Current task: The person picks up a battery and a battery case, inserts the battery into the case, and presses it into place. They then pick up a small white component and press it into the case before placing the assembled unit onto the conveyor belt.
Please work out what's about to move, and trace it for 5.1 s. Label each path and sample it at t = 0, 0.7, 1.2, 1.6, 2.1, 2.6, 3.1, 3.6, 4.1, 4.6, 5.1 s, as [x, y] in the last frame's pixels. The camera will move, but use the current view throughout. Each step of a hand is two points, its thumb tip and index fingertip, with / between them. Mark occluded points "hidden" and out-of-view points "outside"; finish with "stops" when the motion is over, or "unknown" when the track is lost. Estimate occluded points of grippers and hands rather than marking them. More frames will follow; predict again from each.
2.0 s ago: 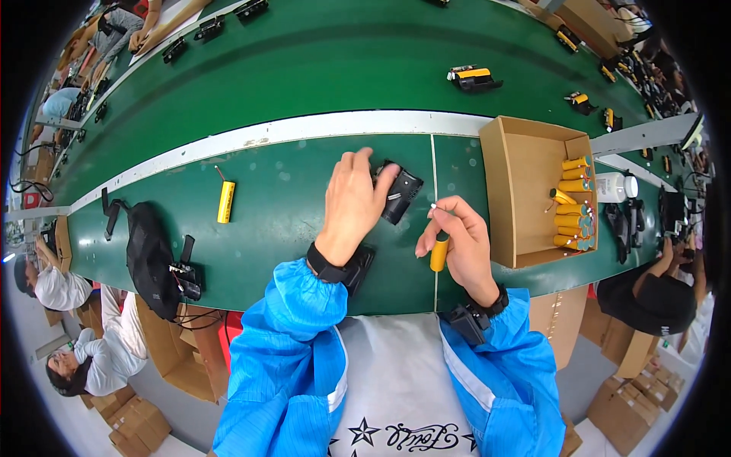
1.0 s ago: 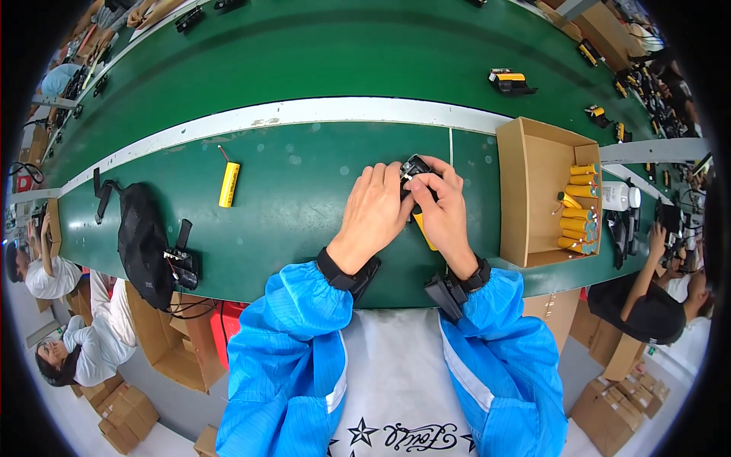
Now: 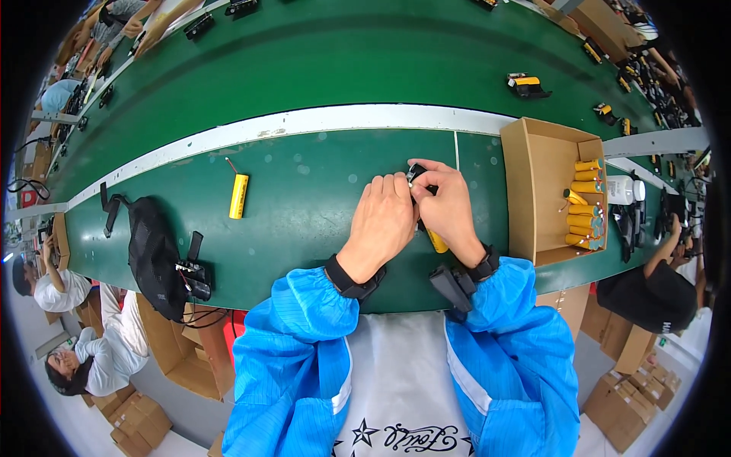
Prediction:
black battery case: [420, 185] [421, 193] [424, 190] [417, 192] [410, 194] [410, 192] [412, 195] [419, 196] [466, 198] [465, 113] [472, 71]
yellow battery with wire: [436, 238] [453, 216] [449, 195] [430, 191] [420, 196] [418, 192] [414, 194] [421, 195] [469, 187] [456, 99] [465, 65]
yellow battery with wire: hidden hidden hidden hidden hidden hidden hidden hidden hidden [578, 180] [603, 242]
left hand: [409, 202]/[401, 185] [416, 209]/[401, 178] [417, 205]/[400, 180] [405, 217]/[400, 177] [393, 217]/[408, 193] [388, 221]/[399, 198] [381, 211]/[394, 194] [388, 211]/[399, 185] [406, 196]/[399, 176] [432, 125]/[414, 107] outside
right hand: [416, 191]/[414, 195] [451, 226]/[448, 208] [447, 207]/[441, 188] [419, 215]/[410, 200] [417, 211]/[418, 190] [412, 211]/[410, 186] [399, 210]/[418, 170] [399, 207]/[429, 159] [426, 215]/[452, 171] [561, 209]/[563, 191] [612, 239]/[612, 227]

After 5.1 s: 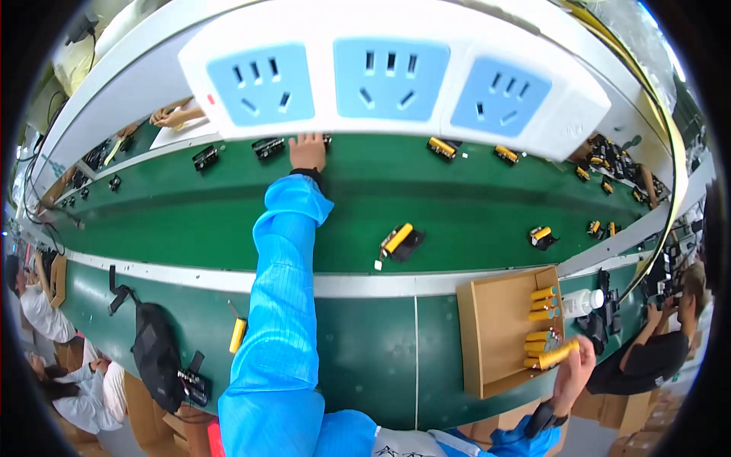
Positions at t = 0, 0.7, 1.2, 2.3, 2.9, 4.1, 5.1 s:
black battery case: [320, 142] [374, 336] [371, 344] [368, 346] [366, 348] [366, 350] [360, 354]
yellow battery with wire: [557, 354] [410, 383] [390, 408] hidden hidden [384, 371] [360, 363]
left hand: [318, 145]/[316, 129] [354, 336]/[374, 331] [378, 374]/[382, 369] [371, 349]/[345, 315] [369, 355]/[354, 316] [371, 352]/[358, 324] [363, 359]/[357, 330]
right hand: [565, 349]/[567, 338] [411, 356]/[402, 375] [390, 380]/[384, 386] [381, 342]/[380, 340] [371, 343]/[370, 337] [402, 367]/[400, 352] [369, 364]/[365, 351]

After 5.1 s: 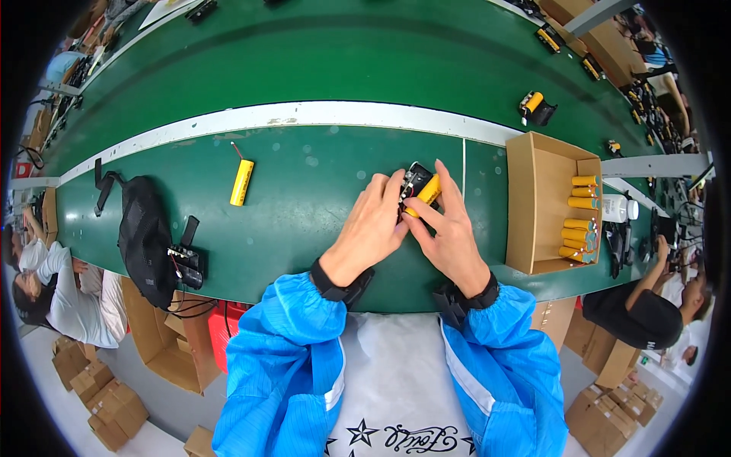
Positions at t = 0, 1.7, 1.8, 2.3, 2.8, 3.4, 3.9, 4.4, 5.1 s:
black battery case: [418, 189] [454, 196] [472, 194] [502, 69] [504, 81] stops
yellow battery with wire: [424, 195] [453, 185] [471, 184] [502, 58] [498, 75] stops
black battery case: hidden outside outside outside outside [417, 197] [425, 200] [424, 190] [426, 186]
yellow battery with wire: hidden hidden [584, 190] [598, 195] [544, 284] [489, 248] [448, 255] [420, 239] [422, 239]
left hand: [399, 211]/[398, 173] [402, 201]/[390, 185] [409, 193]/[393, 177] [439, 59]/[421, 56] [408, 11]/outside [396, 191]/[403, 154] [414, 213]/[401, 175] [415, 214]/[404, 178] [420, 212]/[408, 182]
right hand: [409, 216]/[408, 198] [508, 202]/[516, 174] [573, 195]/[580, 175] [627, 202]/[619, 199] [575, 256]/[570, 256] [468, 217]/[466, 220] [444, 212]/[438, 218] [424, 195]/[421, 194] [421, 196]/[418, 197]

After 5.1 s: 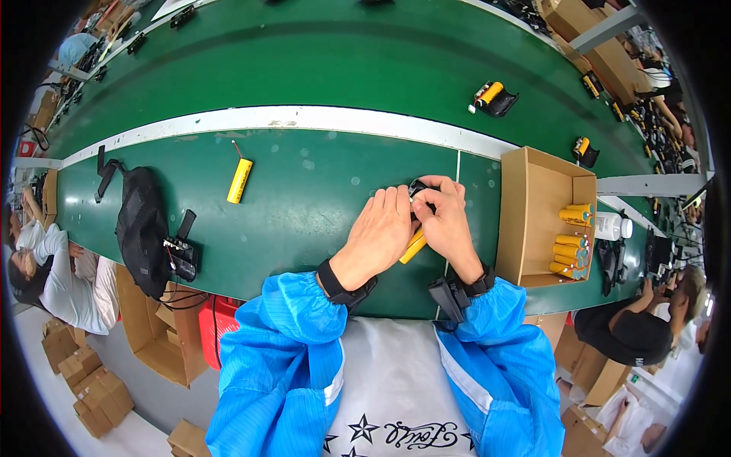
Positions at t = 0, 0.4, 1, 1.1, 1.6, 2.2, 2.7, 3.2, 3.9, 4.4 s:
black battery case: [420, 197] [424, 202] [425, 209] [426, 209] [428, 209] [430, 208] [423, 201] [416, 211] [420, 214] [429, 208]
yellow battery with wire: [413, 248] [418, 241] [455, 220] [456, 217] [459, 205] [460, 212] [435, 205] [420, 210] [421, 210] [432, 206]
left hand: [412, 221]/[402, 191] [413, 222]/[402, 191] [416, 221]/[403, 191] [417, 222]/[404, 192] [417, 222]/[404, 190] [419, 221]/[404, 190] [412, 222]/[402, 187] [396, 235]/[393, 197] [387, 233]/[405, 210] [389, 218]/[398, 199]
right hand: [415, 206]/[412, 206] [424, 225]/[433, 201] [456, 241]/[455, 196] [458, 236]/[458, 192] [455, 225]/[458, 196] [443, 229]/[457, 199] [413, 223]/[433, 189] [406, 230]/[430, 187] [405, 230]/[415, 200] [405, 225]/[411, 205]

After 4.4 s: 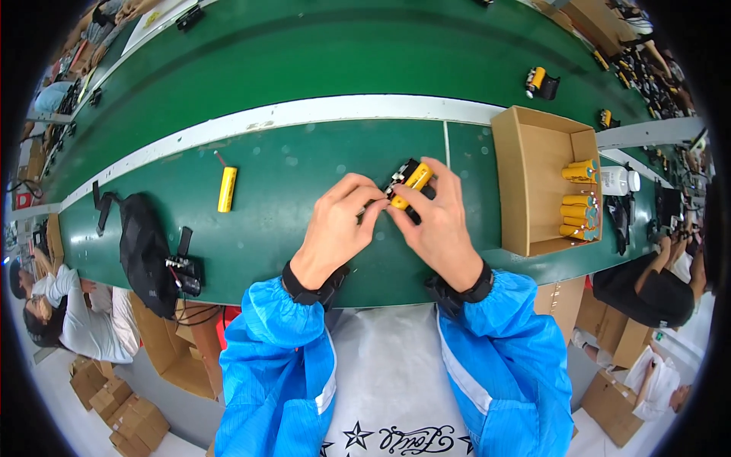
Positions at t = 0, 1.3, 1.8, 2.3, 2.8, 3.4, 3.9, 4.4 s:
black battery case: [410, 189] [447, 182] [391, 48] stops
yellow battery with wire: [411, 186] [438, 170] [382, 45] stops
black battery case: hidden outside outside outside [379, 190] [388, 198] stops
yellow battery with wire: hidden [571, 178] [615, 225] [549, 259] [460, 258] hidden hidden [440, 243]
left hand: [377, 204]/[383, 183] [404, 189]/[386, 171] [363, 25]/[341, 28] outside [361, 203]/[370, 177] [408, 250]/[412, 242] [399, 212]/[358, 200] [382, 209]/[357, 169]
right hand: [395, 209]/[397, 187] [572, 187]/[581, 169] [616, 234]/[620, 218] [578, 251]/[562, 228] [463, 223]/[442, 248] [411, 260]/[408, 276] [445, 211]/[443, 208] [435, 198]/[426, 196]

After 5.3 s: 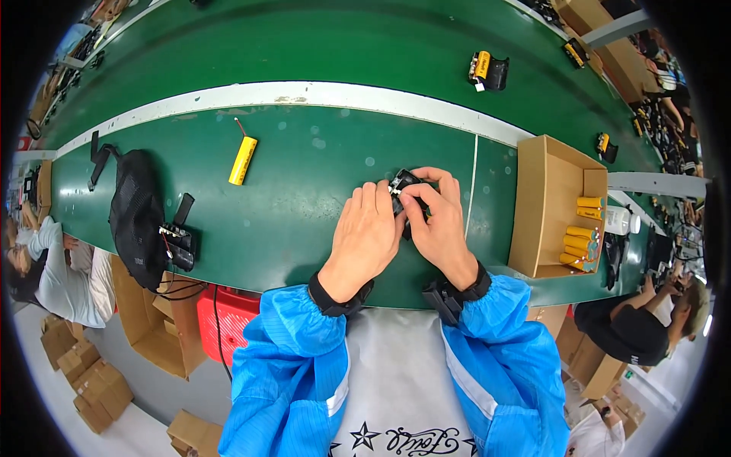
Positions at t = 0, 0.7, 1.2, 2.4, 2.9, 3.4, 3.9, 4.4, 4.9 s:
black battery case: [407, 192] [407, 190] [410, 189] [419, 193] [412, 184] [418, 179] [413, 172] [401, 173] [401, 167]
yellow battery with wire: hidden hidden hidden [455, 190] [422, 189] [424, 185] [414, 177] [400, 173] [404, 163]
left hand: [397, 216]/[385, 183] [393, 218]/[387, 186] [388, 219]/[389, 186] [409, 206]/[393, 177] [392, 212]/[389, 177] [377, 215]/[399, 189] [362, 209]/[385, 184] [363, 192]/[387, 165] [394, 181]/[379, 164]
right hand: [407, 200]/[405, 193] [405, 201]/[404, 194] [410, 197]/[406, 196] [444, 209]/[447, 185] [406, 215]/[407, 190] [411, 208]/[409, 181] [396, 201]/[407, 169] [391, 197]/[417, 147] [389, 197]/[413, 148]

